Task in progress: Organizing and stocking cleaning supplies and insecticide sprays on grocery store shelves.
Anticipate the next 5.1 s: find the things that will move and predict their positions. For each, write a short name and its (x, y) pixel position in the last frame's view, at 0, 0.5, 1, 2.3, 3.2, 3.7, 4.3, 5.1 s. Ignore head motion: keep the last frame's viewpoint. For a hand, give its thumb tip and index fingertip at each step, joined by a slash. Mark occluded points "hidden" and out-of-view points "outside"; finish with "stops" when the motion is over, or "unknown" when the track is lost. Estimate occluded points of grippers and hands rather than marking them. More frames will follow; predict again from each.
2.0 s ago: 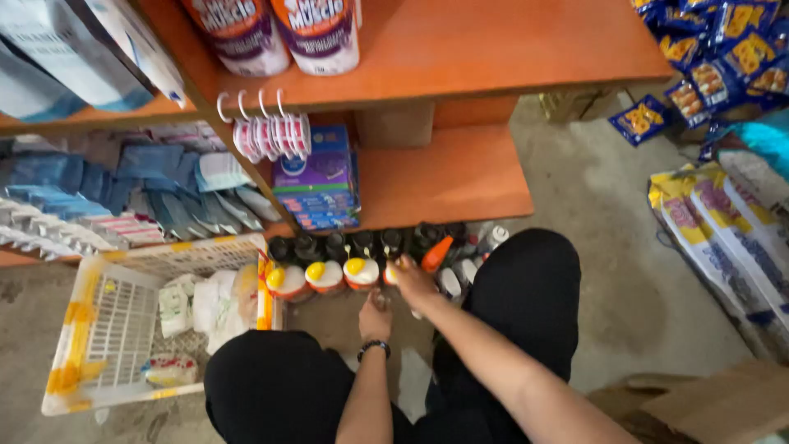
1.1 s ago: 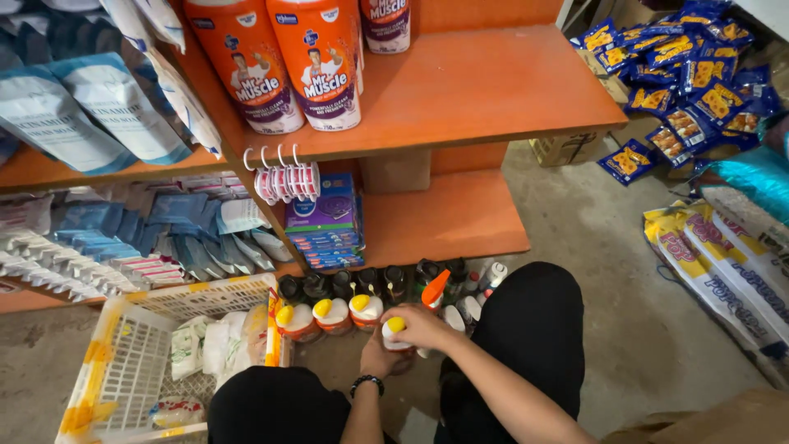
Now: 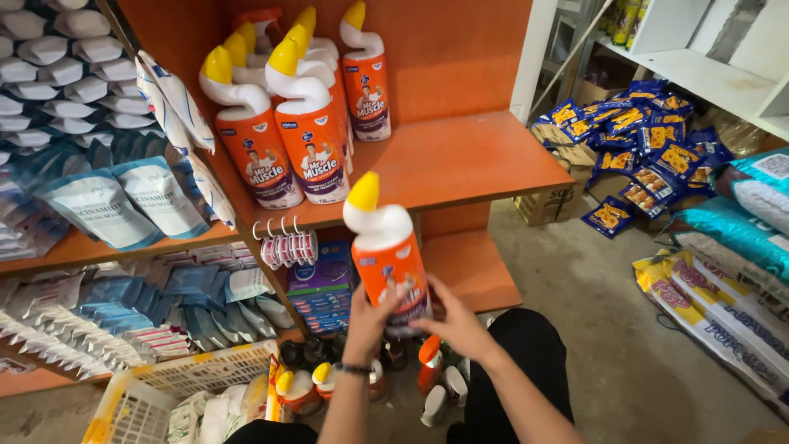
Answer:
orange Mr Muscle toilet cleaner bottle: (390, 265) (402, 151) (393, 137) (383, 115) (373, 94) stops
left hand: (402, 293)/(394, 278) (410, 182)/(385, 160) (392, 179)/(369, 150) (383, 164)/(370, 157) (379, 145)/(361, 132) (375, 144)/(359, 129) (375, 146)/(355, 128) (375, 147)/(351, 132)
right hand: (412, 326)/(416, 276) (399, 206)/(417, 166) (396, 187)/(416, 146) (389, 165)/(406, 134) (383, 146)/(395, 124) (377, 142)/(389, 120) stops

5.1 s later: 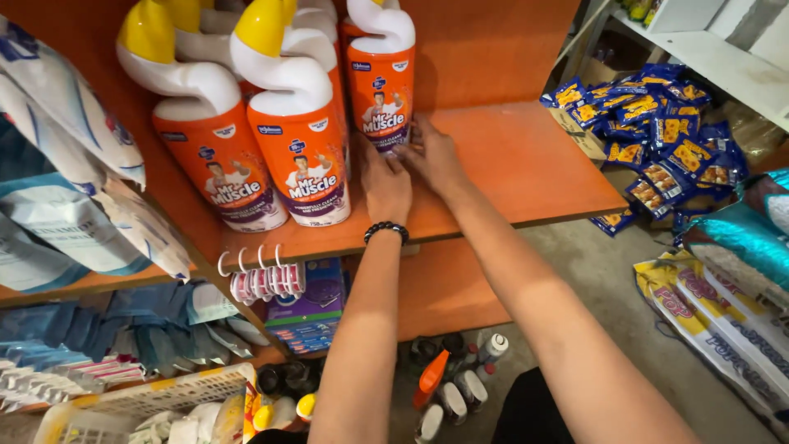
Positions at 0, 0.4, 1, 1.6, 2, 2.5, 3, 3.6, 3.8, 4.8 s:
orange Mr Muscle toilet cleaner bottle: (382, 84) (382, 81) (379, 79) (378, 80) (382, 86) (373, 111) stops
orange Mr Muscle toilet cleaner bottle: (368, 398) (368, 398) (368, 398) (368, 398) (368, 398) (368, 398) (368, 398) (356, 404) (362, 401) (396, 423)
left hand: (390, 155)/(358, 133) (389, 154)/(360, 131) (398, 151)/(356, 128) (395, 145)/(355, 123) (397, 140)/(367, 121) (369, 270)/(356, 240) (355, 416)/(342, 402) (360, 417)/(335, 403) (361, 413)/(343, 398) (379, 435)/(376, 415)
right hand: (395, 147)/(407, 115) (396, 145)/(406, 114) (392, 141)/(402, 109) (392, 136)/(406, 117) (393, 137)/(408, 117) (428, 149)/(435, 129) (395, 371)/(392, 365) (370, 414)/(359, 390) (372, 416)/(361, 385) (397, 440)/(394, 409)

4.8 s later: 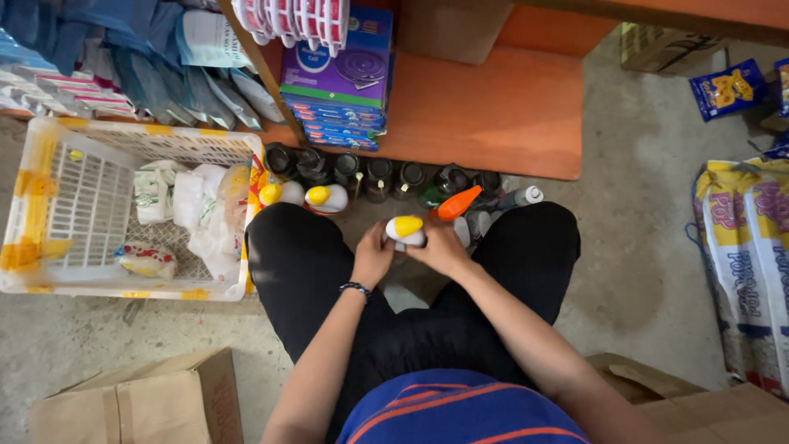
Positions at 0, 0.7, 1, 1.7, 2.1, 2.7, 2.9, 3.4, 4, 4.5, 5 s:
orange Mr Muscle toilet cleaner bottle: (406, 232) (424, 234) (426, 223) (661, 44) outside outside outside outside outside outside outside
left hand: (389, 237)/(390, 220) (414, 271)/(413, 241) (418, 267)/(415, 228) (548, 186)/(543, 51) outside outside outside outside outside outside outside
right hand: (407, 247)/(412, 220) (448, 192)/(448, 179) (437, 277)/(442, 212) (545, 175)/(580, 101) (631, 11)/outside outside outside outside outside outside outside

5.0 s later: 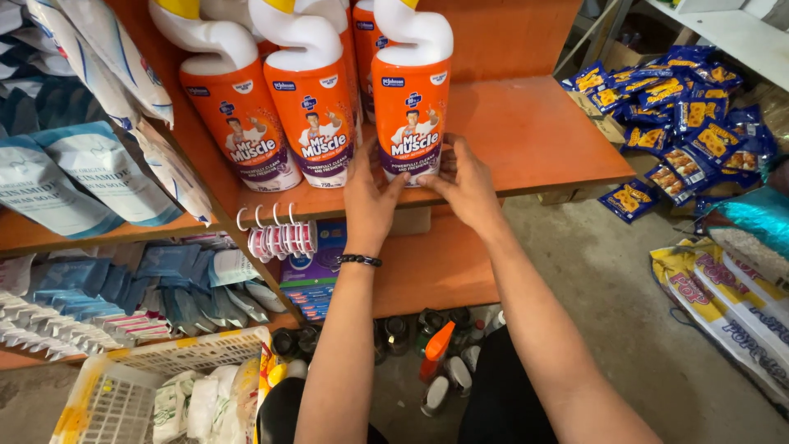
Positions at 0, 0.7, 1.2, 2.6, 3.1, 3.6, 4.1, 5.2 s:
orange Mr Muscle toilet cleaner bottle: (411, 99) (409, 88) (410, 84) (403, 76) (396, 69) (393, 70) (394, 67) (389, 88)
left hand: (405, 176)/(373, 136) (403, 167)/(375, 131) (404, 157)/(379, 136) (400, 166)/(371, 127) (406, 169)/(372, 128) (404, 167)/(369, 126) (406, 166)/(371, 124) (388, 199)/(379, 166)
right hand: (422, 178)/(439, 139) (423, 172)/(436, 135) (422, 161)/(439, 137) (414, 154)/(436, 123) (408, 150)/(429, 119) (407, 147)/(429, 119) (409, 146)/(426, 116) (429, 156)/(438, 137)

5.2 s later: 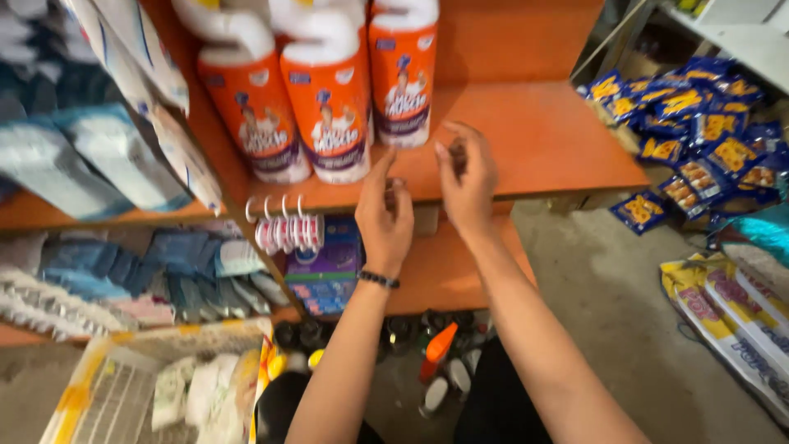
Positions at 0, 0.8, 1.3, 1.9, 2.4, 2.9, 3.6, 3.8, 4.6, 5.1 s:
orange Mr Muscle toilet cleaner bottle: (317, 359) (317, 359) (317, 359) (301, 376) (315, 381) (336, 384) (358, 383) (358, 384) (370, 402) (364, 384)
left hand: (396, 186)/(388, 152) (347, 412)/(336, 409) (309, 401)/(297, 396) (309, 376)/(284, 376) (330, 389)/(319, 372) (358, 401)/(350, 377) (364, 392)/(352, 378) (362, 385)/(348, 380) (366, 429)/(348, 397) (372, 437)/(359, 397)
right hand: (438, 146)/(448, 128) (369, 407)/(364, 394) (324, 391)/(318, 378) (322, 374)/(307, 365) (331, 388)/(320, 368) (353, 400)/(361, 376) (355, 397)/(362, 373) (375, 406)/(376, 369) (378, 427)/(372, 399) (377, 415)/(374, 364)

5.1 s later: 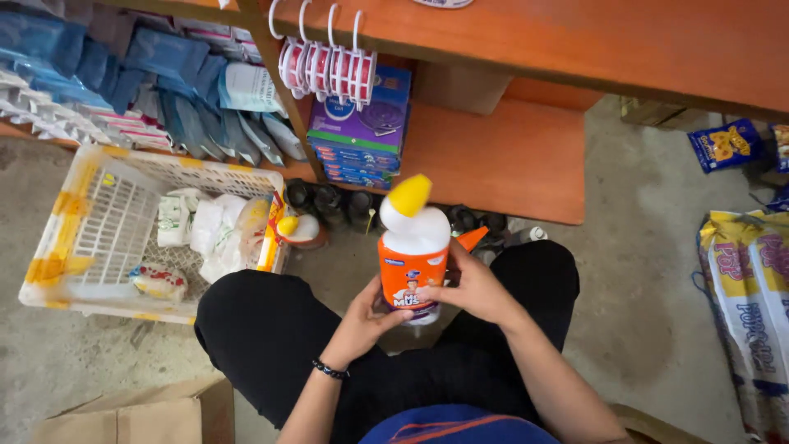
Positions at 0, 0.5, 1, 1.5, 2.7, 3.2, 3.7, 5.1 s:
orange Mr Muscle toilet cleaner bottle: (413, 261) (419, 253) (454, 206) (524, 144) outside outside outside outside
left hand: (410, 315)/(401, 271) (423, 313)/(415, 266) (454, 293)/(442, 224) (504, 254)/(485, 179) (573, 68)/outside (565, 72)/outside (561, 69)/outside (565, 68)/outside
right hand: (422, 297)/(426, 243) (443, 319)/(443, 251) (473, 288)/(488, 214) (521, 245)/(554, 166) (605, 71)/outside (604, 70)/outside (606, 67)/outside (610, 63)/outside

